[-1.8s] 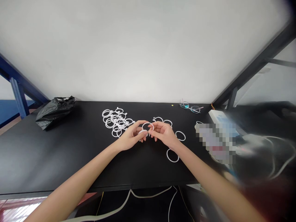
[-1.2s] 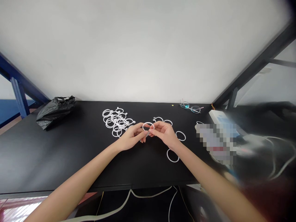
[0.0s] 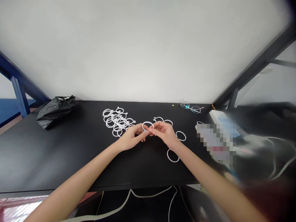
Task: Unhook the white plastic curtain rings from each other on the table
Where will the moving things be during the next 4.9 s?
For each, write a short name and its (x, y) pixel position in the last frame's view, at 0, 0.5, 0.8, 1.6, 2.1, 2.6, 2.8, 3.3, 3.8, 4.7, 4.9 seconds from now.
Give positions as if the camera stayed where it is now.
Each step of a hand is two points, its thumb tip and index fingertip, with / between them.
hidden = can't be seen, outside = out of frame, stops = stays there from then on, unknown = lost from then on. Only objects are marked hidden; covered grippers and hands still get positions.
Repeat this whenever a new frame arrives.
white plastic curtain ring: (148, 126) (149, 125) (149, 125) (158, 127) (152, 131) (150, 132) (149, 128) (148, 126) (147, 132) stops
left hand: (150, 132)/(150, 132) (149, 130)/(150, 132) (150, 130)/(150, 131) (148, 130)/(147, 131) (147, 127)/(150, 131) (149, 130)/(142, 137) (146, 126)/(141, 134) (147, 127)/(142, 136) (151, 133)/(150, 134) stops
right hand: (149, 130)/(151, 129) (151, 127)/(151, 128) (151, 127)/(152, 126) (155, 122)/(151, 121) (151, 126)/(147, 125) (150, 127)/(147, 127) (150, 130)/(148, 123) (152, 127)/(154, 127) (151, 129)/(153, 131) stops

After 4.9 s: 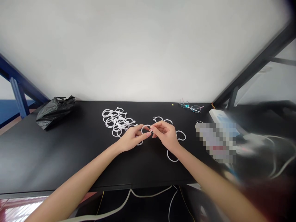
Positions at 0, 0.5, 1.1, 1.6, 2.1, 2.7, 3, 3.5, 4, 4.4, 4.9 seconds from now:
white plastic curtain ring: (146, 131) (147, 131) (152, 151) (152, 151) (152, 151) (152, 151) (152, 151) (152, 151) (146, 137) (147, 132) (147, 127)
white plastic curtain ring: (138, 141) (138, 142) (139, 141) (143, 130) (146, 129) (144, 129) (144, 130) (133, 123) hidden hidden hidden
left hand: (150, 133)/(150, 132) (151, 136)/(149, 133) (149, 132)/(148, 133) (142, 123)/(143, 122) (149, 129)/(150, 125) (149, 130)/(152, 129) (149, 131)/(152, 131) (138, 125)/(136, 120) (132, 125)/(132, 119) (142, 130)/(145, 121) (149, 134)/(148, 120)
right hand: (151, 128)/(152, 129) (153, 125)/(152, 126) (150, 127)/(151, 128) (145, 138)/(146, 128) (151, 128)/(152, 128) (150, 129)/(149, 127) (150, 130)/(150, 129) (146, 143)/(151, 144) (145, 146)/(146, 140) (147, 133)/(146, 127) (153, 124)/(152, 123)

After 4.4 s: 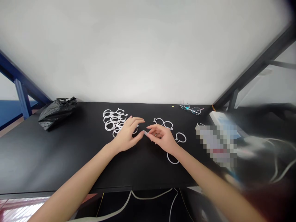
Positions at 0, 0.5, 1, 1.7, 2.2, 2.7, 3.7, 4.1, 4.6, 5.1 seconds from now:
white plastic curtain ring: (158, 131) (158, 131) (158, 131) (158, 131) (156, 133) (152, 133) (143, 128) (143, 128) (136, 121) hidden
white plastic curtain ring: (173, 157) (173, 157) (173, 157) (173, 157) (173, 157) (173, 157) (173, 157) (173, 157) (173, 157) (160, 142)
left hand: (143, 131)/(146, 123) (150, 136)/(149, 122) (147, 130)/(148, 127) (131, 119)/(128, 117) (126, 121)/(126, 119) (138, 124)/(139, 119) (147, 134)/(148, 125) (147, 133)/(148, 126) (139, 125)/(139, 117) (125, 120)/(121, 116)
right hand: (147, 135)/(146, 129) (153, 126)/(152, 125) (152, 127)/(151, 127) (162, 118)/(162, 119) (152, 136)/(148, 134) (150, 134)/(146, 132) (152, 131)/(150, 128) (153, 130)/(150, 130) (158, 129)/(159, 133) (158, 145)/(154, 139)

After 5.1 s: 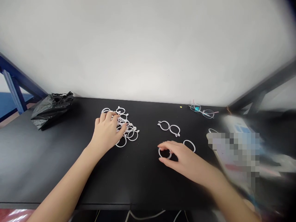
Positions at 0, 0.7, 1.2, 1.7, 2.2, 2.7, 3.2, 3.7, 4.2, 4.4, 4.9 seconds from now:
white plastic curtain ring: (165, 152) (157, 133) (153, 139) (153, 143) (143, 156) (144, 158) (145, 163) (131, 133) hidden hidden hidden
white plastic curtain ring: (189, 146) (170, 147) (163, 145) (163, 145) (163, 145) (163, 145) (163, 145) (166, 148) (164, 153) (165, 152) (170, 163)
left hand: (124, 123)/(121, 118) (134, 126)/(138, 124) (145, 138)/(150, 139) (150, 140)/(146, 148) (150, 141)/(139, 156) (156, 167)/(151, 156) (142, 160)/(142, 166) (140, 132)/(134, 134) (137, 129)/(132, 127) (152, 151)/(147, 147) (161, 166)/(152, 158)
right hand: (163, 159)/(158, 150) (167, 137)/(170, 145) (155, 147)/(151, 145) (155, 150)/(152, 155) (152, 157)/(153, 142) (155, 159)/(152, 157) (152, 165)/(144, 164) (160, 147)/(153, 144) (154, 157)/(148, 149) (161, 155)/(152, 148) (161, 142)/(157, 143)

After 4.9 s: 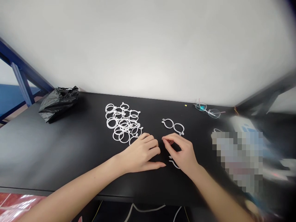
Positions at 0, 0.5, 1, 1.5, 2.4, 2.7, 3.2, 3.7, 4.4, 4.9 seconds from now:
white plastic curtain ring: (175, 162) (177, 160) (165, 143) (145, 140) (140, 136) hidden hidden hidden hidden hidden
white plastic curtain ring: (168, 123) (168, 123) (168, 123) (168, 123) (168, 122) (161, 127) (162, 137) (152, 142) (153, 139) (146, 143)
left hand: (165, 164)/(156, 156) (160, 150)/(153, 149) (153, 140)/(154, 132) (149, 137)/(149, 141) (148, 132)/(146, 129) (149, 132)/(148, 131) (148, 131)/(150, 133) (157, 146)/(161, 132) (153, 139)/(153, 142) (146, 143)/(142, 148)
right hand: (166, 140)/(162, 141) (175, 164)/(176, 158) (161, 140)/(162, 142) (151, 140)/(152, 141) (160, 132)/(162, 123) (161, 132)/(157, 129) (158, 135)/(154, 133) (155, 140)/(154, 138) (154, 141)/(152, 137) (149, 146)/(149, 146)

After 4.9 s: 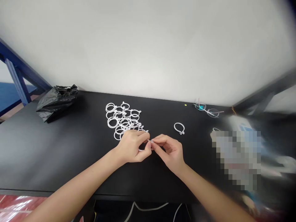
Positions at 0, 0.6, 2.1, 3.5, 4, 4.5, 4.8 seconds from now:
white plastic curtain ring: (179, 128) (179, 128) (152, 136) (150, 143) hidden hidden hidden
left hand: (148, 142)/(144, 148) (148, 141)/(144, 148) (156, 142)/(145, 143) (148, 136)/(143, 145) (142, 124)/(136, 121) (114, 102)/(114, 101) (127, 122)/(129, 105)
right hand: (152, 146)/(151, 145) (152, 145)/(151, 146) (154, 142)/(157, 133) (153, 148)/(149, 149) (160, 137)/(158, 132) (153, 141)/(154, 127) (121, 148)/(134, 114)

